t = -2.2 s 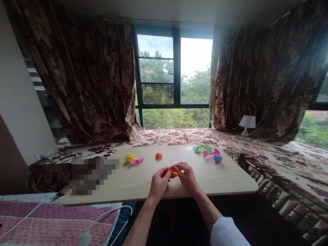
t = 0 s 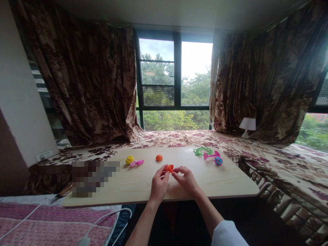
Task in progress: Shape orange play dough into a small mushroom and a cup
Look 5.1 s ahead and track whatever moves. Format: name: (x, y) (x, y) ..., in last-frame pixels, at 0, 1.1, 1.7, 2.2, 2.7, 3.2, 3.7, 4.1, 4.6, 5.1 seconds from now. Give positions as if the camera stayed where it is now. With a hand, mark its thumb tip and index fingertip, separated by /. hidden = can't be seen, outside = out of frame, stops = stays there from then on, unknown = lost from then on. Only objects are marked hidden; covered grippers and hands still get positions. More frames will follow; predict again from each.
orange play dough mushroom: (170, 169) (174, 176) (173, 174) (173, 174) (174, 173) (174, 174) (174, 175) (174, 175) (173, 173) (172, 173)
left hand: (170, 171)/(169, 164) (172, 173)/(175, 169) (172, 172)/(173, 169) (172, 172)/(173, 169) (172, 172)/(174, 169) (172, 173)/(175, 171) (172, 172)/(173, 169) (173, 173)/(174, 171) (172, 172)/(173, 169) (170, 172)/(172, 168)

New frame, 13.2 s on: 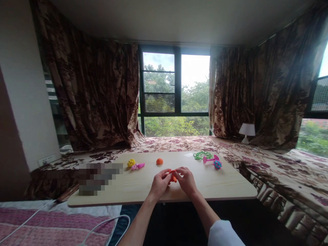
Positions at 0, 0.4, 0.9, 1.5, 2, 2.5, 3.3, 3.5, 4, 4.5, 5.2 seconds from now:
orange play dough mushroom: (174, 176) (173, 175) (173, 177) (173, 176) (172, 176) (172, 176) (172, 174) (173, 174) (171, 172) (176, 169) (177, 171)
left hand: (172, 173)/(174, 171) (172, 173)/(174, 173) (172, 173)/(175, 173) (172, 173)/(174, 171) (171, 173)/(173, 170) (172, 174)/(174, 172) (171, 173)/(172, 171) (172, 173)/(173, 171) (170, 175)/(172, 168) (163, 172)/(167, 163) (176, 176)/(175, 177)

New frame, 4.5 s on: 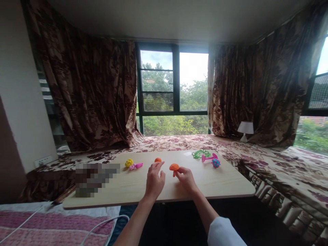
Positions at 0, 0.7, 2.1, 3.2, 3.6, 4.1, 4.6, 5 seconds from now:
orange play dough mushroom: (174, 169) (175, 171) (175, 170) (175, 173) (172, 169) (178, 166) stops
left hand: (162, 172)/(166, 162) (175, 176)/(174, 176) (174, 176)/(175, 176) (176, 177)/(173, 178) (175, 174)/(174, 176) (178, 175)/(178, 175) (177, 173)/(178, 172) (171, 169)/(179, 169)
right hand: (176, 171)/(173, 173) (179, 173)/(175, 172) (183, 170)/(178, 166) (185, 171)/(181, 165) (183, 171)/(178, 169) (180, 168)/(176, 170) stops

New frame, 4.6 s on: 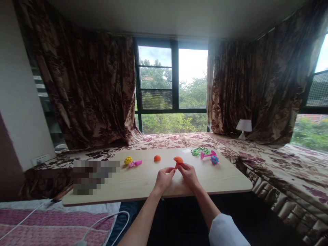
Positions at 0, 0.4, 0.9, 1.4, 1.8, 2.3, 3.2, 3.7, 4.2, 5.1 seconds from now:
orange play dough mushroom: (178, 162) (179, 162) (178, 163) (177, 164) (177, 163) (176, 163) (176, 163) (168, 162) (168, 162) (171, 162)
left hand: (176, 170)/(177, 169) (170, 166)/(178, 165) (168, 166)/(178, 165) (168, 166)/(178, 165) (168, 166)/(178, 165) (167, 166)/(177, 164) (174, 166)/(175, 163) (171, 165)/(171, 163) (172, 165)/(172, 164) (173, 165)/(174, 164)

